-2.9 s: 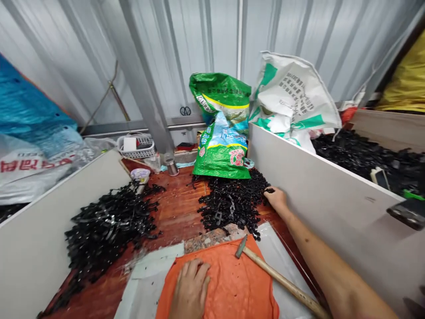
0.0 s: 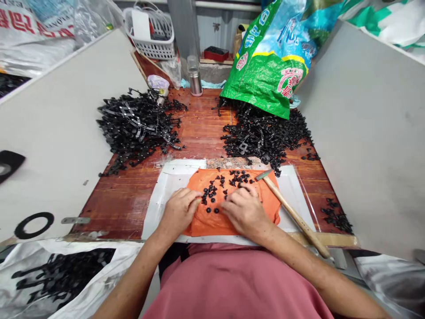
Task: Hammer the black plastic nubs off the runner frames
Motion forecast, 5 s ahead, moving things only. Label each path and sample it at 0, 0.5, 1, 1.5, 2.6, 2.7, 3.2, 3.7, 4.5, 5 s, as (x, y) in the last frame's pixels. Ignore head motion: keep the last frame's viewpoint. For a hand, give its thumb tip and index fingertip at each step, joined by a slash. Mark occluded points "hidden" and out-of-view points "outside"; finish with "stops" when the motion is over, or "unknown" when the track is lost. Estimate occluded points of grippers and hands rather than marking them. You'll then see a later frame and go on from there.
handful of black plastic nubs: (224, 189) (220, 188) (221, 188) (218, 190) (233, 188) (235, 187) (222, 187) (225, 188) (218, 196) (227, 188)
left hand: (198, 198)/(202, 198) (202, 198)/(202, 199) (200, 199)/(201, 199) (200, 199)/(201, 199) (202, 200)/(203, 199) (202, 200)/(202, 198) (200, 198)/(200, 196) (202, 194)/(199, 199) (207, 182)/(207, 183) (213, 187)/(211, 190)
right hand: (226, 205)/(223, 204) (213, 198)/(216, 201) (212, 193)/(214, 197) (211, 189)/(213, 190) (208, 194)/(208, 196) (208, 193)/(208, 195) (223, 192)/(221, 192) (230, 193)/(228, 196) (217, 180)/(219, 183) (237, 192)/(235, 196)

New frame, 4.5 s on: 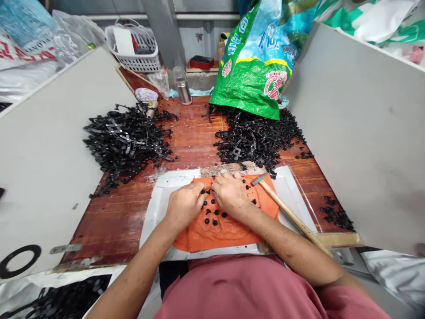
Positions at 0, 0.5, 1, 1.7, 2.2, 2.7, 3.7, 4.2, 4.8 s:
handful of black plastic nubs: (215, 206) (223, 197) (224, 194) (221, 197) (220, 196) (220, 198) (223, 200) (221, 204) (222, 204)
left hand: (203, 193)/(203, 193) (209, 197)/(207, 201) (214, 210)/(212, 212) (208, 247)/(205, 256) (205, 215)/(207, 214) (203, 208)/(203, 209) (214, 189)/(214, 194) (218, 190)/(218, 195) (216, 188)/(215, 191)
right hand: (212, 189)/(215, 193) (233, 201)/(232, 205) (228, 209)/(231, 213) (225, 214)/(227, 218) (226, 205)/(227, 209) (227, 203)/(228, 208) (230, 192)/(230, 196) (221, 202)/(222, 201) (225, 185)/(226, 188)

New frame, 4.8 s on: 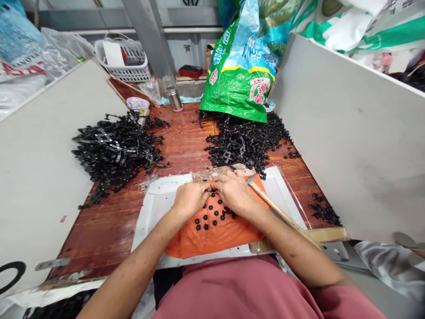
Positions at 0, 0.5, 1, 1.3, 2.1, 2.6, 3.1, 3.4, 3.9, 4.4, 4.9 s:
handful of black plastic nubs: (214, 207) (211, 205) (210, 205) (211, 206) (218, 204) (218, 206) (220, 206) (221, 198) (223, 197) (213, 200) (214, 201)
left hand: (207, 192)/(207, 194) (197, 186)/(199, 185) (196, 186)/(194, 191) (202, 179)/(203, 180) (200, 184)/(200, 188) (209, 191)/(209, 194) (213, 198)/(212, 201) (222, 209)/(218, 213) (215, 205)/(214, 209) (191, 182)/(193, 180) (195, 173)/(195, 176)
right hand: (216, 188)/(217, 192) (218, 184)/(218, 187) (214, 186)/(217, 191) (211, 181)/(211, 186) (227, 172)/(224, 175) (223, 187)/(224, 192) (224, 189)/(226, 196) (224, 189)/(225, 192) (229, 214)/(231, 221) (226, 203)/(229, 209) (225, 192)/(226, 197)

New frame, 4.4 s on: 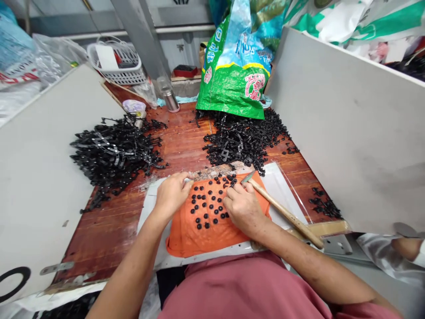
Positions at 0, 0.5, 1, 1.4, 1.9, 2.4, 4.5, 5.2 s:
handful of black plastic nubs: (212, 198) (214, 200) (211, 204) (217, 200) (227, 195) (228, 192) (218, 202) (218, 202)
left hand: (190, 182)/(192, 180) (194, 173)/(195, 175) (191, 191)/(190, 195) (188, 188)/(190, 190) (224, 201)/(222, 205) (231, 204)/(229, 210) (198, 239)/(198, 225) (199, 263)/(205, 263)
right hand: (226, 200)/(230, 207) (225, 190)/(226, 195) (219, 186)/(223, 190) (241, 202)/(240, 205) (235, 219)/(240, 225) (243, 214)/(242, 216) unknown

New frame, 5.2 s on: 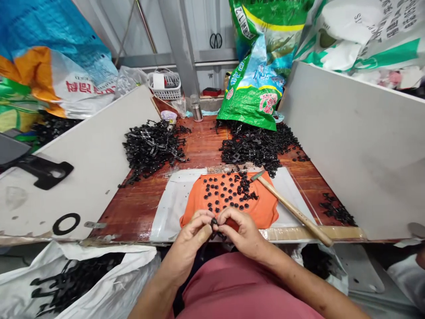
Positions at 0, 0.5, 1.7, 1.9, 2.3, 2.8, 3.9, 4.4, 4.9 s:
wooden-handled hammer: (290, 208) (290, 208) (290, 208) (290, 208) (290, 208) (290, 208) (277, 202) (240, 214) (240, 215)
black plastic runner piece: (216, 228) (189, 227) (207, 228) (207, 229) (201, 222) (207, 216) (207, 219) stops
left hand: (212, 223)/(216, 229) (192, 225)/(192, 235) (205, 232)/(206, 221) (210, 227)/(210, 222) (205, 214)/(201, 216) (207, 208)/(203, 212) stops
right hand: (219, 227)/(218, 230) (265, 204)/(260, 202) (222, 230)/(228, 231) (222, 240)/(226, 244) (218, 249)/(210, 234) (223, 245)/(217, 244) (275, 210)/(267, 197) (246, 223)/(233, 205) (245, 223)/(232, 205)

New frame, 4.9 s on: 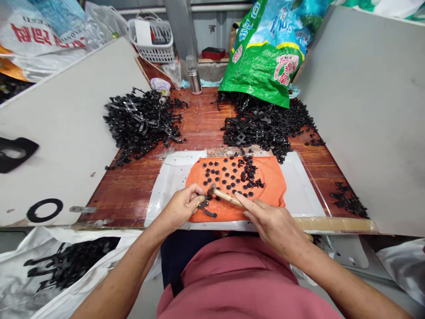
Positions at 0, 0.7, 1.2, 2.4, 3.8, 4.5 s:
wooden-handled hammer: (244, 205) (249, 198) (228, 204) (260, 200) (258, 199) (256, 201)
black plastic runner piece: (205, 207) (206, 216) (203, 206) (200, 206) (188, 200) (190, 186)
left hand: (208, 197)/(204, 197) (205, 204)/(205, 189) (199, 201)/(202, 192) (202, 193)/(202, 204) (187, 192)/(195, 185) (193, 188)/(193, 190)
right hand: (250, 214)/(236, 194) (247, 207)/(236, 190) (220, 217)/(214, 207) (257, 207)/(249, 201) (260, 205)/(251, 184) (259, 210)/(248, 188)

